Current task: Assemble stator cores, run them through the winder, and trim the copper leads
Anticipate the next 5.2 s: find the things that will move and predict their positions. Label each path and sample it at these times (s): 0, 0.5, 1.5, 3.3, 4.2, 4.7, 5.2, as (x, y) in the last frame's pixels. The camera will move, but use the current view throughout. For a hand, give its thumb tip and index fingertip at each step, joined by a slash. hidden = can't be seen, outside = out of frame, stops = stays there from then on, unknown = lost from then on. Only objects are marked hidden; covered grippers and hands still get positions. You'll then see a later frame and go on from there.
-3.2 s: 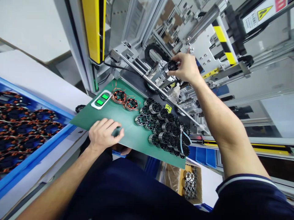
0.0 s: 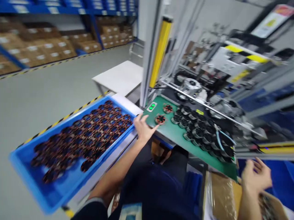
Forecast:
copper-wound stator: (160, 120) (160, 118) (183, 171) (176, 163) (174, 176) (176, 177) (177, 165)
left hand: (158, 124)/(151, 115) (164, 121)/(158, 114) (186, 190)/(192, 164) unknown
right hand: (249, 153)/(255, 154) (229, 155)/(233, 156) (195, 183)/(204, 163) (183, 180)/(184, 181) (186, 170)/(181, 175) (185, 175)/(188, 176) (190, 184)/(190, 179)

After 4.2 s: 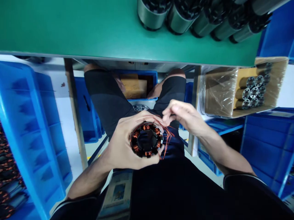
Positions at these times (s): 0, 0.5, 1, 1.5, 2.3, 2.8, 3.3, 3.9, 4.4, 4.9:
copper-wound stator: (147, 140) (147, 150) (138, 128) (139, 128) (146, 130) (150, 140) (159, 127) (166, 128) (167, 131) (70, 91)
left hand: (166, 153)/(167, 125) (168, 160)/(163, 130) (169, 136)/(149, 110) (158, 129)/(148, 113) (156, 125)/(155, 119) (175, 142)/(168, 124) (132, 135)/(153, 149) (178, 140)/(171, 124) (166, 138)/(176, 144) (107, 96)/(90, 80)
right hand: (165, 113)/(161, 121) (165, 130)/(172, 126) (178, 139)/(177, 136) (175, 117)/(173, 114) (171, 110)/(169, 99) (164, 125)/(163, 127) (170, 135)/(177, 139) (192, 127)/(188, 123) (181, 150)/(190, 144) (204, 108)/(213, 112)

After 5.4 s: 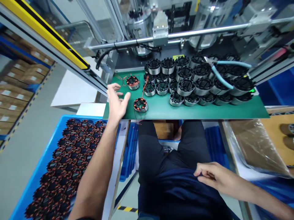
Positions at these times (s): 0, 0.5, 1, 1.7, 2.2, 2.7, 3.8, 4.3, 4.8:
copper-wound stator: (133, 82) (135, 106) (176, 169) (168, 186) (174, 185) (167, 171) (175, 180) (164, 172) (167, 153)
left hand: (133, 92)/(123, 87) (142, 115)/(135, 109) (183, 177)/(165, 139) (192, 218)/(173, 167) (193, 210)/(181, 172) (186, 183)/(174, 157) (193, 203)/(186, 162) (189, 198)/(170, 157) (168, 152)/(171, 146)
right hand: (196, 177)/(197, 179) (192, 156)/(186, 158) (176, 142)/(163, 149) (197, 196)/(195, 198) (195, 186)/(186, 193) (202, 212)/(198, 209) (186, 176)/(187, 175) (193, 164)/(194, 159) (187, 172)/(183, 173)

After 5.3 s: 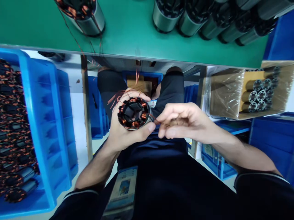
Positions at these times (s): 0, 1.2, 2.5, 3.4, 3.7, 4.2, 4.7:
copper-wound stator: (134, 114) (146, 150) (145, 134) (154, 131) (148, 137) (160, 128) (164, 134)
left hand: (156, 135)/(145, 101) (171, 159)/(162, 128) (162, 133)/(154, 114) (164, 126)/(161, 119) (171, 152)/(165, 124) (163, 147)/(161, 125) (168, 136)/(173, 128)
right hand: (165, 137)/(161, 126) (173, 124)/(176, 120) (172, 147)/(166, 130) (161, 118)/(158, 118) (172, 133)/(179, 141) (172, 134)/(176, 137) (198, 143)/(191, 130)

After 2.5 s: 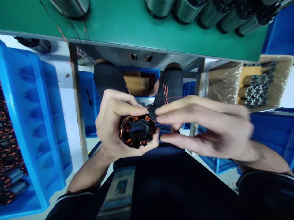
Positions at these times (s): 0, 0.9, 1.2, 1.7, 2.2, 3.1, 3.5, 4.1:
copper-wound stator: (137, 130) (149, 128) (141, 133) (155, 125) (159, 131) (138, 120) (131, 116) (127, 111)
left hand: (156, 129)/(147, 109) (159, 122)/(156, 115) (165, 149)/(159, 119) (159, 145)/(156, 121) (164, 133)/(169, 124) unknown
right hand: (167, 143)/(160, 126) (156, 114)/(153, 113) (167, 128)/(174, 137) (167, 130)/(172, 133) (194, 139)/(187, 126) (232, 25)/(237, 40) outside unknown

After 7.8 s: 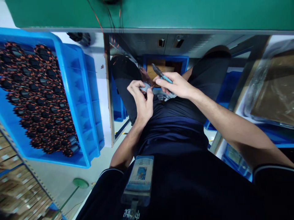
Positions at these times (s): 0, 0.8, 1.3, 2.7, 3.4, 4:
copper-wound stator: (146, 90) (161, 100) (165, 101) (158, 94) (160, 93) (158, 97)
cutting pliers with light blue handles: (162, 76) (190, 108) (194, 112) (182, 100) (174, 91) (177, 98)
left hand: (151, 90)/(145, 88) (156, 97)/(163, 87) (167, 111)/(166, 89) (158, 91)/(154, 85) (155, 81)/(150, 89) (160, 90)/(151, 92)
right hand: (152, 82)/(157, 87) (182, 111)/(168, 97) (192, 113)/(174, 98) (182, 101)/(164, 86) (175, 95)/(162, 80) (178, 100)/(164, 84)

